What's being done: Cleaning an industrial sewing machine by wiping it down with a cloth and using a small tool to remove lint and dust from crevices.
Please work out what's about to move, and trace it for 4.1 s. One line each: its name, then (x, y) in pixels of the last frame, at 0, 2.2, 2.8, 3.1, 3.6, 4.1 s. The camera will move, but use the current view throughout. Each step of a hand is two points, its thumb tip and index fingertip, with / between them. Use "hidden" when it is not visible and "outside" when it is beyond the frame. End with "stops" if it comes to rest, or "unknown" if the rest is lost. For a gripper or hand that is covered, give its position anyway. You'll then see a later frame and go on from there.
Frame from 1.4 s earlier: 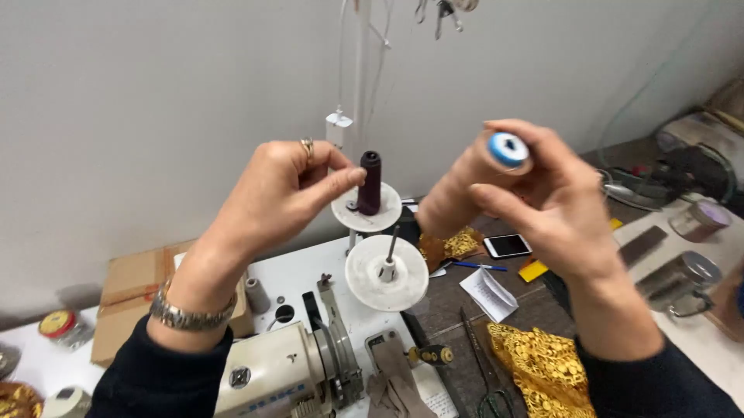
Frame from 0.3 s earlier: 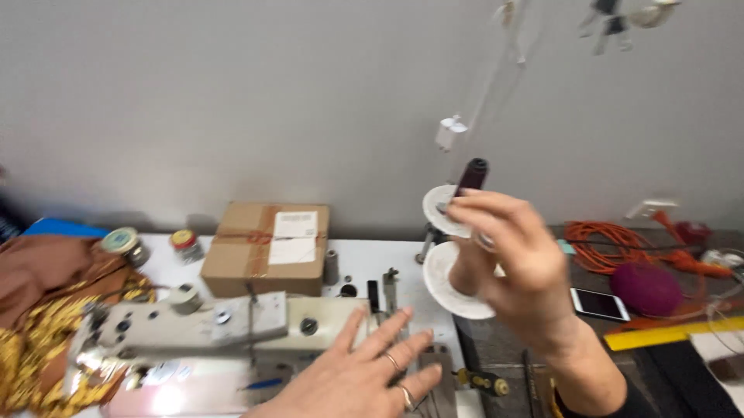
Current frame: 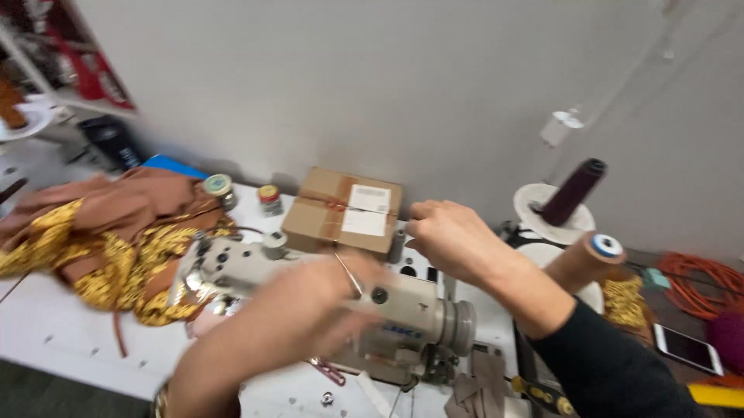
right hand: (408, 244)/(405, 233) outside outside/(729, 108) (726, 217)/(718, 213) outside outside

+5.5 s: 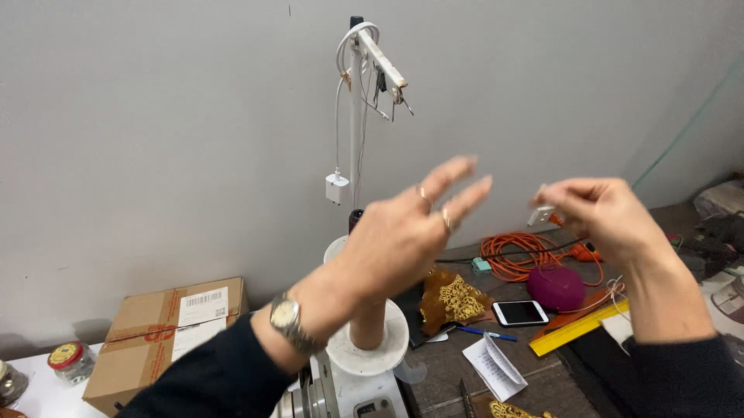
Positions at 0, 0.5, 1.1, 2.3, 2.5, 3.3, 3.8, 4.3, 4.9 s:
left hand: (433, 223)/(490, 188) (412, 210)/(412, 213) (312, 178)/(312, 183) (384, 130)/(382, 158) (388, 132)/(382, 158) (386, 116)/(385, 144) (372, 109)/(372, 138) (368, 112)/(371, 140) (366, 113)/(370, 136)
right hand: (538, 195)/(530, 207) (656, 229)/(653, 234) (652, 239)/(650, 245) (435, 135)/(435, 137) (444, 136)/(435, 125) (439, 106)/(436, 101) (422, 89)/(416, 88) (413, 89)/(406, 89) (408, 92)/(405, 91)

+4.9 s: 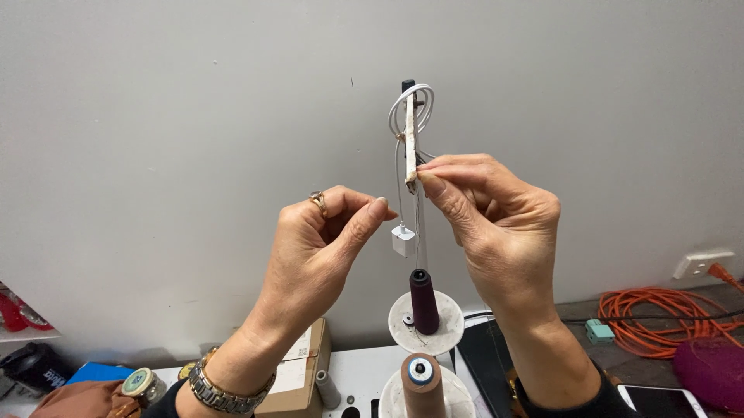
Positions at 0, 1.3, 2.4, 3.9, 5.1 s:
left hand: (382, 204)/(392, 224) (389, 197)/(395, 179) (376, 215)/(376, 223) outside (359, 349)/(363, 345)
right hand: (425, 180)/(422, 179) (415, 192)/(415, 177) (419, 210)/(434, 172) outside outside

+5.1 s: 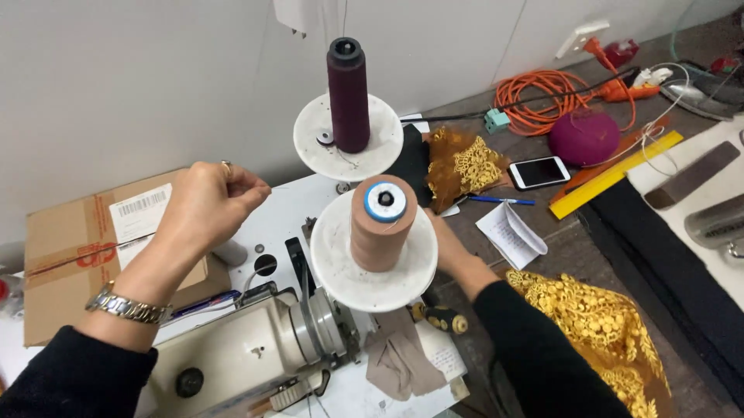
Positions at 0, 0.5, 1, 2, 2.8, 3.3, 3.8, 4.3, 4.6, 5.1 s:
left hand: (258, 196)/(262, 189) (285, 189)/(287, 188) (285, 215)/(290, 217) (297, 221)/(298, 225) (296, 224)/(298, 226) (296, 226)/(299, 230) (300, 228)/(302, 233) (303, 228)/(304, 232) (305, 228)/(303, 232) (312, 228)/(313, 233)
right hand: (408, 238)/(405, 226) (393, 392)/(390, 380) (372, 336)/(367, 336) (324, 215)/(318, 220) (330, 213)/(324, 219) (326, 216)/(319, 222) (325, 218)/(319, 224) (320, 222)/(314, 227) (315, 227)/(318, 228) (333, 211)/(332, 214)

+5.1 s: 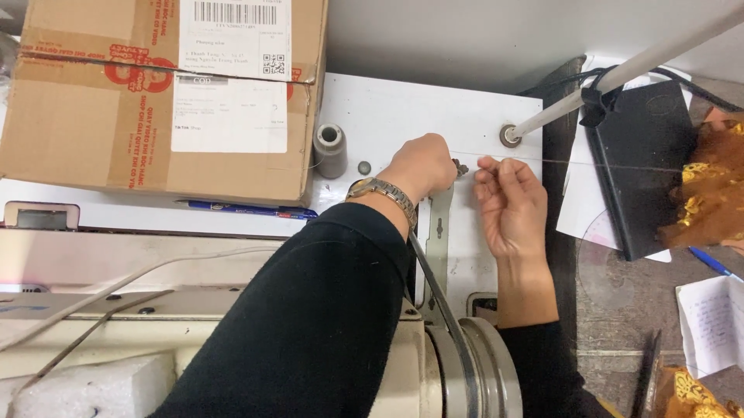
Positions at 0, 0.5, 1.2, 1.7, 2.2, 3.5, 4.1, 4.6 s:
left hand: (444, 165)/(438, 171) (443, 162)/(438, 167) (450, 178)/(446, 179) (455, 169)/(442, 158) (442, 159)/(435, 159) stops
right hand: (504, 163)/(499, 166) (486, 173)/(476, 174) (473, 177)/(471, 177) (472, 174)/(468, 178) (489, 174)/(485, 179) (482, 173)/(477, 177) (487, 168)/(466, 167) (483, 167)/(464, 169)

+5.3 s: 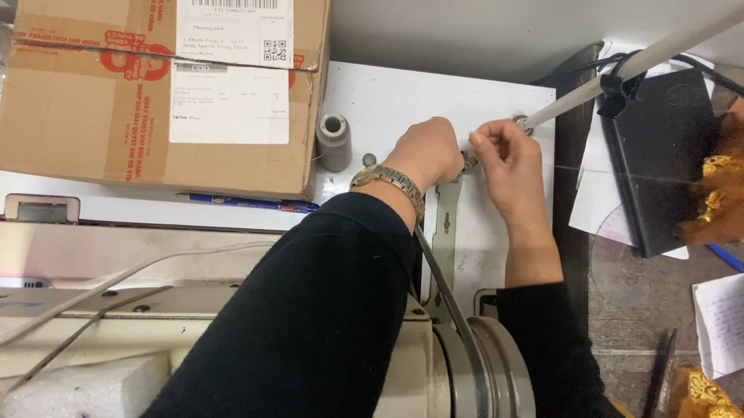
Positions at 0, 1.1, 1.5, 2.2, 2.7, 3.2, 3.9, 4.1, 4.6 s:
left hand: (444, 154)/(439, 161) (460, 132)/(454, 140) (467, 169)/(471, 174) outside (124, 392)/outside (128, 387)/outside (130, 385)/outside stops
right hand: (474, 135)/(474, 138) (482, 208)/(473, 210) (546, 229)/(551, 245) (474, 355)/(457, 347) (474, 388)/(462, 388) (466, 384)/(481, 409) (468, 380)/(460, 377) (468, 342)/(458, 343) (472, 344)/(462, 353)

